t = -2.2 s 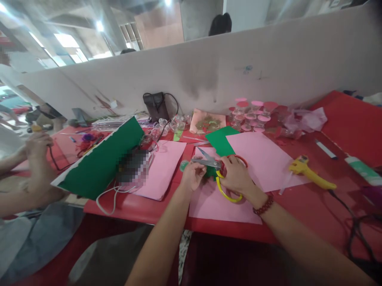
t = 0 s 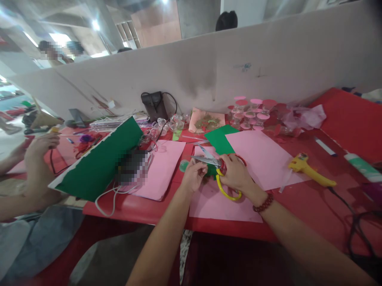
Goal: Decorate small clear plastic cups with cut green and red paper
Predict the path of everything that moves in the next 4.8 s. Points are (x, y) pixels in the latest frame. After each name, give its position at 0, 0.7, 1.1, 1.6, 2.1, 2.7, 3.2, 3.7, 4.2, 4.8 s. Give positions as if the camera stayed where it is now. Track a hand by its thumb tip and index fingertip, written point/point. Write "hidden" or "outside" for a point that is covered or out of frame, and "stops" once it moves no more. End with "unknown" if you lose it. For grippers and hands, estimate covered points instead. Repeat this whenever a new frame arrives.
small clear plastic cup: (199, 163) (202, 162) (207, 164) (201, 163) (198, 160) (199, 162) stops
left hand: (206, 166)/(202, 158) (209, 165)/(203, 161) (212, 171)/(209, 163) (207, 167)/(201, 164) (204, 163)/(197, 158) (203, 166)/(199, 160) (203, 167)/(197, 162) (203, 168)/(198, 163) (201, 168)/(197, 160) (202, 168)/(198, 163)

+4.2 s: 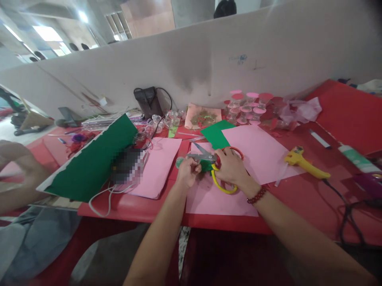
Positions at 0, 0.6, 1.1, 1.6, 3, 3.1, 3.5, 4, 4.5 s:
yellow-handled scissors: (214, 164) (216, 165) (216, 159) (217, 163) (221, 156) (223, 155) (217, 163) (215, 162) (235, 152)
left hand: (197, 164)/(193, 157) (199, 164)/(194, 160) (203, 167)/(204, 160) (203, 160)/(197, 154) (204, 165)/(201, 157) (202, 163)/(198, 155) (202, 164)/(197, 161) (206, 167)/(203, 162) (201, 159)/(198, 158)
right hand: (217, 167)/(215, 154) (219, 168)/(215, 155) (219, 163)/(217, 152) (219, 166)/(218, 155) (223, 161)/(223, 150) (223, 161)/(223, 150) (219, 167)/(216, 155) (218, 166)/(216, 154) (236, 155)/(242, 147)

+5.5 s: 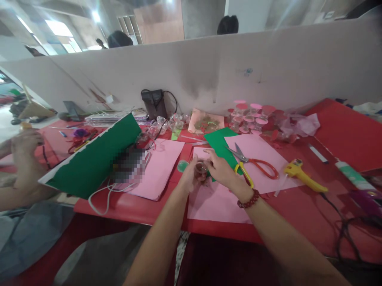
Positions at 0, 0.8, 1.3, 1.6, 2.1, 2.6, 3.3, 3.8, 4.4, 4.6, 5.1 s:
small clear plastic cup: (201, 168) (207, 164) (201, 161) (201, 157) (204, 163) (205, 167) (206, 166) (210, 162) stops
left hand: (200, 154)/(205, 163) (205, 160)/(209, 160) (198, 154)/(201, 153) (200, 155)/(201, 151) (204, 161)/(205, 165) (202, 160)/(202, 164) (200, 160)/(191, 155) (192, 153)/(196, 156) (190, 156)/(195, 153) (190, 156)/(193, 154) (194, 156)/(193, 160)
right hand: (206, 162)/(203, 151) (213, 158)/(209, 150) (218, 157)/(214, 152) (213, 157)/(212, 159) (206, 164)/(204, 157) (211, 167)/(205, 165) (211, 169)/(208, 153) (215, 165)/(212, 154) (212, 162)/(210, 155) (212, 162)/(210, 156) (211, 163)/(208, 158)

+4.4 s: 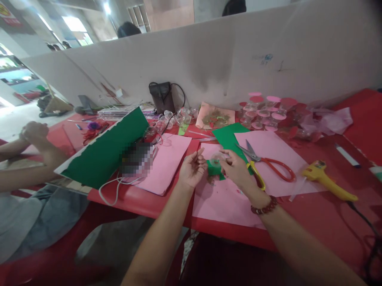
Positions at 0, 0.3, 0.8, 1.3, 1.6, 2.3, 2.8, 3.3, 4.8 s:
yellow-handled scissors: (252, 165) (252, 165) (252, 165) (252, 165) (252, 165) (252, 165) (252, 165) (252, 165) (260, 154)
small clear plastic cup: (217, 160) (217, 159) (216, 160) (218, 160) (218, 158) (213, 157) (209, 157) (210, 157) (201, 151)
right hand: (220, 160)/(218, 152) (220, 160)/(218, 153) (219, 161)/(216, 156) (219, 160)/(216, 156) (220, 158)/(216, 154) (219, 156)/(215, 153) (220, 156)/(221, 147) (229, 156)/(225, 144) (250, 159)/(260, 147)

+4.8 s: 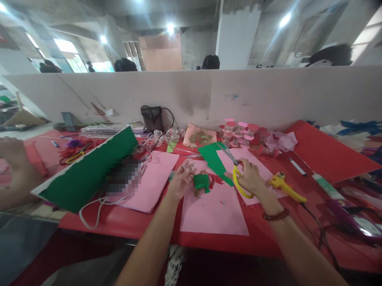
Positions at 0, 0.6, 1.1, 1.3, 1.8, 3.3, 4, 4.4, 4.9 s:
yellow-handled scissors: (236, 168) (209, 178) (208, 180) (209, 181) (207, 181) (211, 176) (210, 181) (208, 181) (209, 177)
small clear plastic cup: (189, 167) (187, 168) (188, 171) (190, 172) (189, 173) (198, 176) (191, 173) (191, 175) (197, 176)
left hand: (190, 170)/(187, 163) (191, 172)/(188, 162) (192, 174)/(189, 171) (194, 176)/(190, 171) (193, 176)/(190, 171) (200, 182)/(199, 174) (199, 176)/(193, 171) (197, 179)/(193, 174) (201, 181)/(197, 177)
right hand: (230, 172)/(237, 162) (207, 186)/(209, 171) (211, 186)/(208, 173) (211, 186)/(208, 173) (209, 188)/(207, 172) (212, 180)/(212, 169) (212, 187)/(210, 172) (209, 187)/(207, 172) (210, 184)/(209, 171)

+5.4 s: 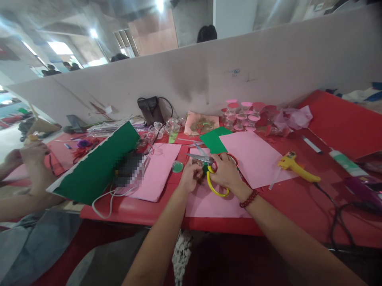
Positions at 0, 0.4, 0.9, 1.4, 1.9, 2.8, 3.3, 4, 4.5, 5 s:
left hand: (201, 168)/(197, 164) (201, 168)/(197, 164) (198, 166)/(193, 162) (199, 165)/(193, 163) (201, 169)/(198, 163) (199, 168)/(194, 165) (198, 167)/(194, 163) (197, 165)/(193, 158) (195, 162)/(191, 158) (197, 164)/(193, 161)

